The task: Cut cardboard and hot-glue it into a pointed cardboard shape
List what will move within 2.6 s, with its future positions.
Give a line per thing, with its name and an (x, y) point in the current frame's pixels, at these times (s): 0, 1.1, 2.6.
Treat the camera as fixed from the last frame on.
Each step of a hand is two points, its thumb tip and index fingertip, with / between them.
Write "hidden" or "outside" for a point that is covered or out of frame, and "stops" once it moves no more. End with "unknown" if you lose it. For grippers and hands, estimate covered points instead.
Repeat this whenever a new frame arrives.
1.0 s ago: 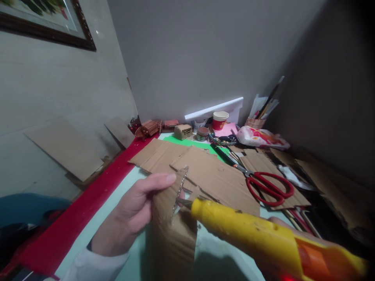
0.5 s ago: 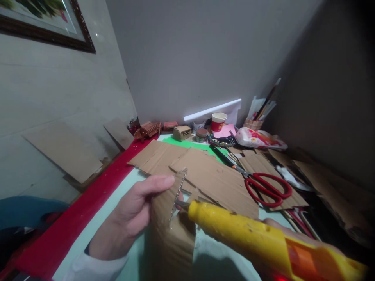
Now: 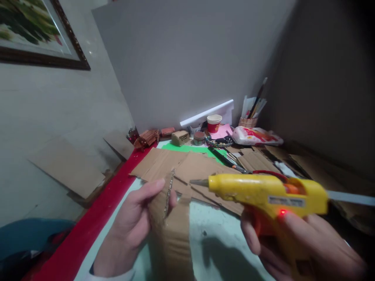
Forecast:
yellow hot glue gun: (278, 203) (213, 213) (213, 213)
pointed folded cardboard shape: (172, 225) (167, 208) (176, 202)
left hand: (165, 182)/(171, 192) (148, 177)/(147, 165) (184, 206)/(188, 184)
right hand: (262, 200)/(239, 243) (200, 189)/(206, 215) (192, 194)/(201, 221)

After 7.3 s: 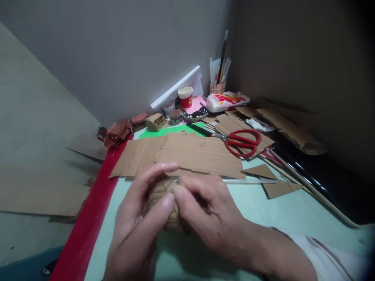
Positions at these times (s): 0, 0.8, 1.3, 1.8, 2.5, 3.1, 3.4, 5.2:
pointed folded cardboard shape: (168, 205) (162, 206) (159, 210) (157, 213) (159, 205) (168, 208) (169, 211) (172, 219)
left hand: (173, 186)/(169, 166) (163, 181)/(160, 177) (160, 185)/(158, 182) (143, 179)/(158, 188) (152, 190)/(139, 163) (167, 196)/(145, 183) (167, 189)/(148, 184) unknown
right hand: (177, 191)/(197, 213) (169, 202)/(171, 210) (172, 206)/(173, 226) (163, 230)/(170, 230) (167, 219)/(170, 225) (173, 188)/(199, 217) (175, 186)/(202, 217) (178, 192)/(196, 220)

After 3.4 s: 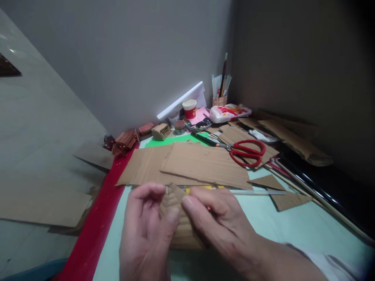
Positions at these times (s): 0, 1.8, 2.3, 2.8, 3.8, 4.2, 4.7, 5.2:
pointed folded cardboard shape: (180, 219) (184, 227) (185, 228) (185, 228) (182, 233) (182, 232) (184, 231) (186, 230)
right hand: (185, 195)/(212, 225) (188, 200)/(206, 229) (190, 202)/(205, 233) (190, 205)/(206, 234) (187, 214)/(212, 241) (190, 216)/(210, 243) (188, 215)/(214, 244) (189, 210)/(214, 241)

